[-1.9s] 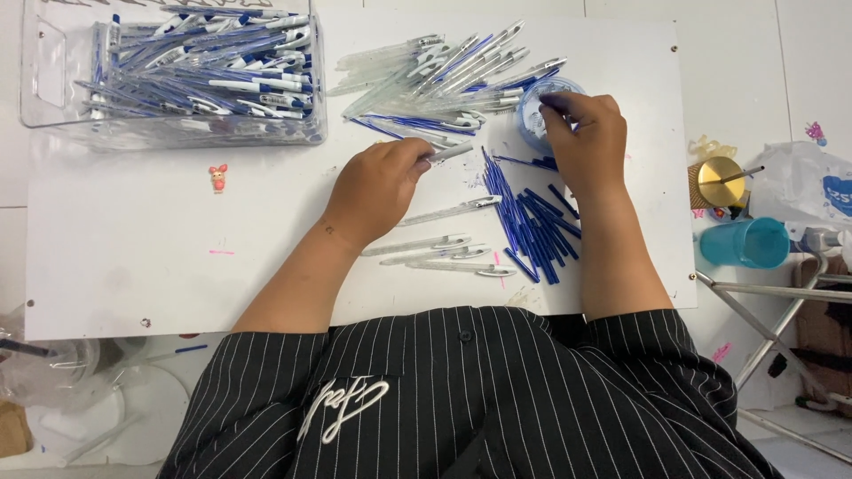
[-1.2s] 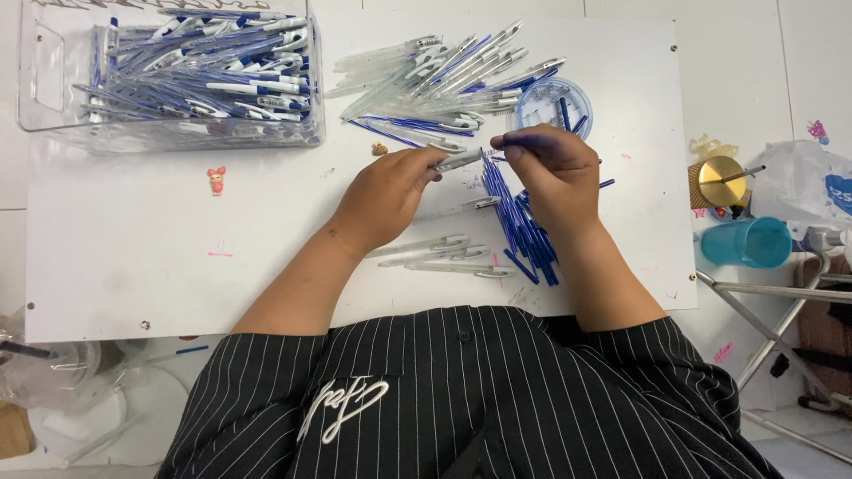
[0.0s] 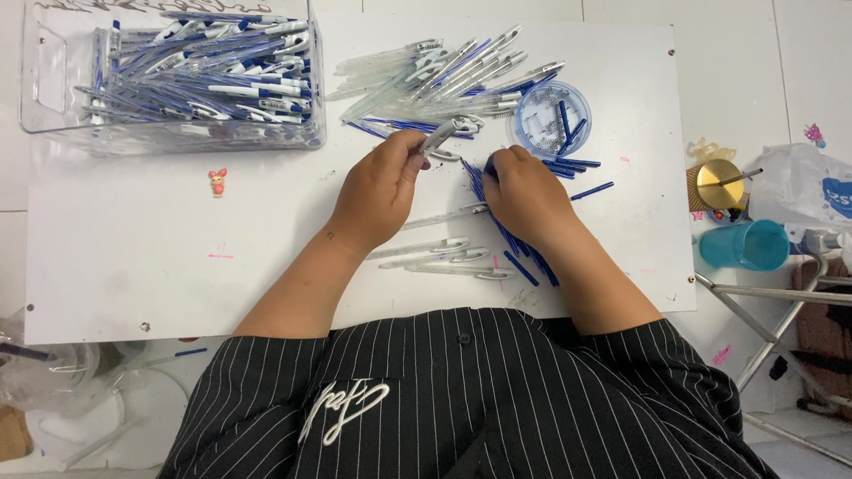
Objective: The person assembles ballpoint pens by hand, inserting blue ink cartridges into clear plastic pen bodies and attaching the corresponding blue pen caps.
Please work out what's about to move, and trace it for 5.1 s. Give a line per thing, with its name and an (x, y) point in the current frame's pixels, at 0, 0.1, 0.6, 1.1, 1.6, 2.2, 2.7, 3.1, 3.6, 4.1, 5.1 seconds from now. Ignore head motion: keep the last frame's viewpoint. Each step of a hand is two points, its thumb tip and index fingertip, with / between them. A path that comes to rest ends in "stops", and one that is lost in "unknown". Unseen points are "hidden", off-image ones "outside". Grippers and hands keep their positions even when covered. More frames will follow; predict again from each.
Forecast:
clear pen body with white clip: (434, 140) (433, 139) (448, 157) (454, 169) (453, 168) (437, 145) (443, 157) (453, 174) (455, 179) (449, 171) (450, 171)
thin blue ink cartridge: hidden hidden (541, 152) (558, 142) (501, 147) hidden hidden hidden hidden hidden hidden
blue pen cap: hidden hidden hidden hidden hidden (558, 173) (533, 163) (506, 162) (492, 174) (504, 161) (480, 165)
left hand: (413, 154)/(426, 145) (411, 154)/(422, 146) (426, 171)/(441, 164) (434, 177)/(450, 171) (435, 175)/(451, 168) (414, 160)/(423, 155) (423, 163)/(435, 157) (432, 172)/(449, 166) (430, 180)/(448, 176) (428, 171)/(443, 166) (434, 172)/(443, 166)
right hand: (491, 178)/(497, 171) (490, 168)/(490, 159) (537, 151)/(519, 138) (540, 145)/(510, 143) (483, 175)/(476, 154) (554, 185)/(556, 166) (515, 175)/(509, 154) (506, 159)/(504, 152) (489, 177)/(482, 160) (522, 154)/(521, 153) (496, 152)/(490, 155)

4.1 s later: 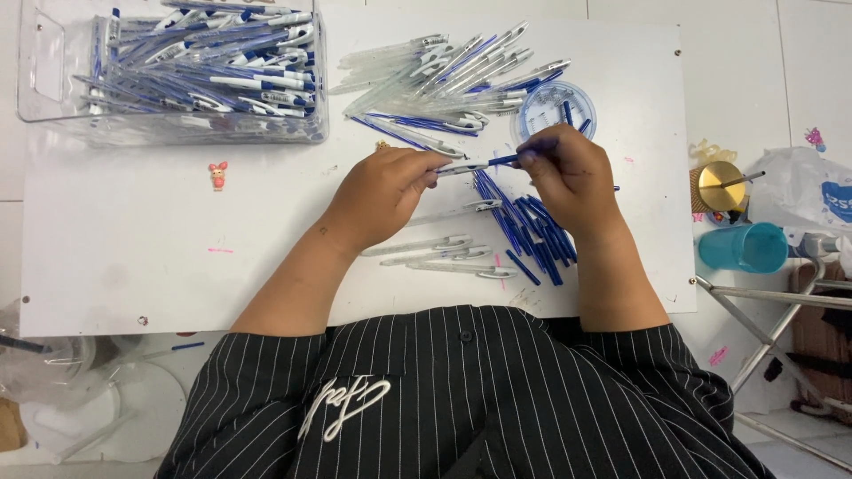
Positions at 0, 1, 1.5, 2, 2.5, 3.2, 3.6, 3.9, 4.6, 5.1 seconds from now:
clear pen body with white clip: hidden hidden hidden hidden hidden hidden (447, 140) (445, 164) (440, 149) (449, 157)
blue pen cap: (507, 160) (484, 163) hidden hidden hidden hidden hidden hidden hidden hidden
small round blue parts container: (556, 117) (556, 117) (556, 117) (556, 117) (587, 178) stops
pile of clear pen bodies: (435, 81) (435, 81) (435, 81) (451, 77) (474, 131) (467, 129) stops
left hand: (432, 168)/(447, 164) (438, 169)/(447, 163) (189, 59)/(196, 19) (503, 82)/(478, 16) (481, 152)/(478, 114) (407, 124)/(414, 122) (438, 145)/(442, 135) (445, 176)/(446, 155) (430, 158)/(431, 148) (441, 164)/(442, 153)
right hand: (525, 152)/(525, 151) (500, 150)/(494, 153) (565, 113)/(560, 105) (576, 110)/(579, 99) (588, 112)/(586, 110) (618, 102)/(616, 96) (541, 163)/(543, 144) (516, 193)/(517, 176) (585, 167)/(581, 143) (581, 168)/(578, 147)

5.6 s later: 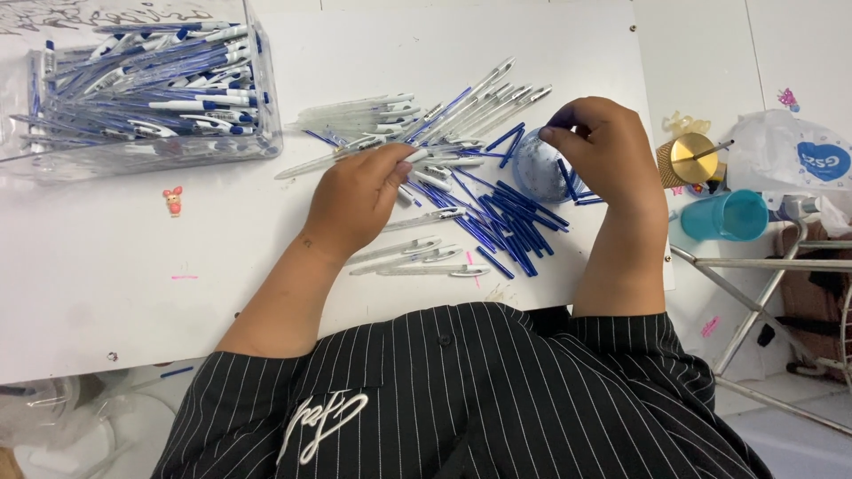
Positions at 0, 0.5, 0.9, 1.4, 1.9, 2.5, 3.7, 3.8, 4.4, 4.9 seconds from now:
clear pen body with white clip: (413, 157) (440, 181) (415, 159) (417, 159) (437, 179) (413, 157) (433, 155) (438, 159) (441, 183) (441, 172)
thin blue ink cartridge: hidden hidden hidden (470, 159) (524, 147) hidden hidden hidden hidden hidden
blue pen cap: hidden hidden hidden hidden hidden hidden (490, 148) (485, 150) (466, 176) (474, 166)
left hand: (406, 160)/(411, 153) (430, 181)/(447, 178) (403, 164)/(421, 163) (403, 159)/(421, 161) (424, 176)/(442, 180) (398, 162)/(419, 160) (413, 173)/(426, 154) (419, 177)/(434, 158) (424, 193)/(442, 175) (423, 192)/(435, 155)
right hand: (551, 136)/(551, 122) (466, 166)/(465, 157) (482, 182)/(480, 163) (485, 177)/(476, 145) (514, 148)/(496, 154) (483, 147)/(490, 114) (482, 152)/(479, 145) (476, 154)/(473, 147) (465, 176)/(452, 147) (475, 164)/(480, 160)

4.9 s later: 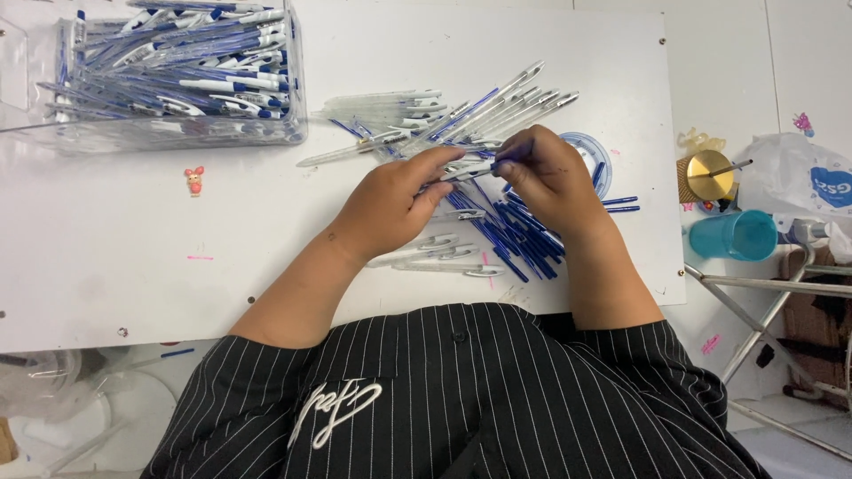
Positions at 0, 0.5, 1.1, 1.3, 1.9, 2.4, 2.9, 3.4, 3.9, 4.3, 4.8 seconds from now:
clear pen body with white clip: (463, 170) (462, 176) (463, 172) (464, 172) (302, 66) hidden hidden hidden hidden hidden hidden
clear pen body with white clip: (353, 149) (353, 149) (353, 149) (353, 149) (353, 149) (353, 149) (387, 143) (372, 153) (361, 165) (344, 148) (458, 161)
blue pen cap: (497, 166) (490, 173) (431, 128) (411, 112) (345, 62) hidden hidden hidden hidden hidden hidden
left hand: (444, 190)/(460, 153) (454, 192)/(473, 152) (452, 190)/(465, 163) (453, 187)/(466, 163) (282, 100)/(297, 59) (300, 93)/(320, 71) (378, 161)/(374, 154) (356, 166)/(362, 136) (351, 176)/(359, 149) (349, 157)/(352, 134) (437, 174)/(452, 157)
right hand: (498, 165)/(502, 161) (492, 169)/(489, 163) (498, 147)/(491, 180) (498, 148)/(493, 187) (570, 105)/(557, 109) (577, 99)/(575, 104) (576, 159)/(580, 141) (581, 149)/(579, 133) (562, 136)/(566, 124) (521, 154)/(520, 141) (492, 163)/(486, 150)

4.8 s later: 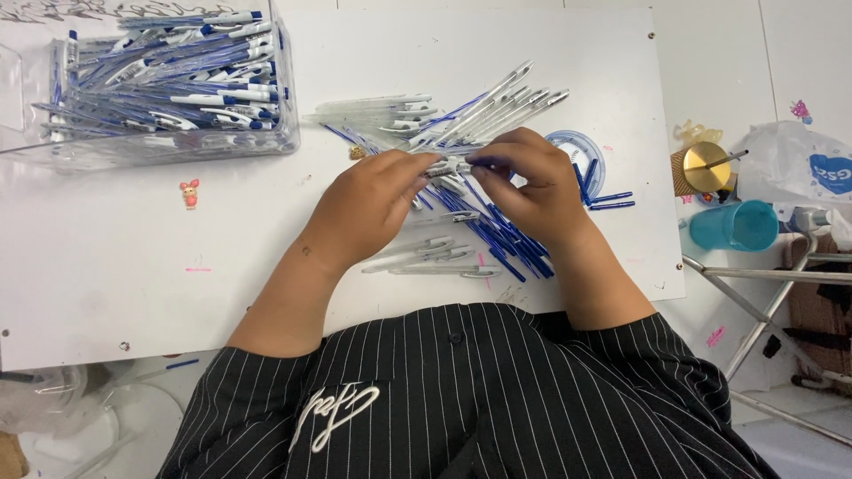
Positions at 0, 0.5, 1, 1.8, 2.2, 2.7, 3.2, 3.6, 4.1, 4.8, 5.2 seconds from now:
clear pen body with white clip: (442, 166) (410, 147) (394, 137) (421, 154) (414, 148) (425, 153) (441, 169) (440, 177) (441, 175) (405, 148) (85, 104)
thin blue ink cartridge: hidden (454, 196) (463, 176) (479, 144) hidden hidden hidden hidden hidden hidden hidden
blue pen cap: hidden hidden hidden (511, 175) (510, 181) (492, 156) (472, 168) (467, 175) (472, 174) (451, 151) (324, 121)
left hand: (421, 179)/(436, 162) (405, 158)/(410, 137) (382, 144)/(391, 122) (402, 160)/(412, 144) (403, 161)/(406, 143) (415, 161)/(421, 144) (427, 176)/(436, 156) (433, 193)/(443, 157) (432, 188)/(440, 151) (393, 144)/(402, 136) (234, 90)/(236, 46)
right hand: (477, 166)/(470, 154) (451, 203)/(447, 186) (473, 178)/(474, 174) (524, 132)/(517, 129) (529, 181)/(517, 168) (495, 162)/(491, 150) (477, 166)/(471, 161) (466, 176)/(465, 163) (477, 161)/(477, 170) (507, 135)/(473, 150) (525, 113)/(517, 118)

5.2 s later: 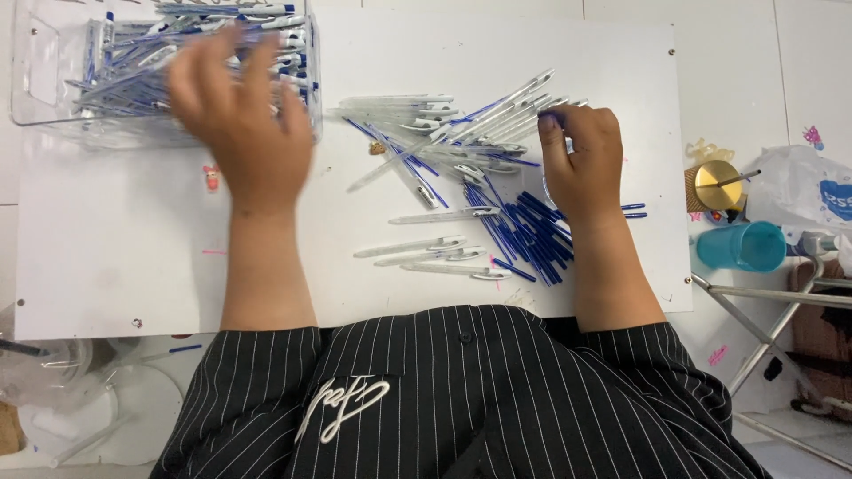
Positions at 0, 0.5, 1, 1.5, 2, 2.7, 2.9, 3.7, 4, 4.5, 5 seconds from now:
clear pen body with white clip: (386, 165) (415, 147) (428, 142) (458, 150) (470, 164) (455, 144) (453, 143) (456, 141) (462, 153) (465, 155) (453, 148)
thin blue ink cartridge: hidden hidden hidden hidden hidden hidden (498, 192) (544, 165) (580, 144) (513, 154) hidden
blue pen cap: (356, 115) (182, 62) stops
left hand: (269, 80)/(275, 38) (394, 162)/(397, 151) (409, 154)/(414, 145) (428, 156)/(441, 147) (430, 161)/(454, 153) (435, 157)/(441, 147) (435, 159)/(437, 144) (437, 153)/(443, 142) (444, 161)/(451, 149) (447, 164)/(455, 152) (436, 158)/(437, 145)
right hand: (548, 120)/(539, 124) (593, 144)/(599, 136) (580, 175)/(586, 154) (552, 160)/(551, 147) (518, 166)/(513, 155) (511, 192)/(506, 183) (502, 199)/(502, 187) (531, 177)/(531, 145) (571, 150)/(550, 149) (502, 175)/(513, 128) (548, 198)/(544, 180)

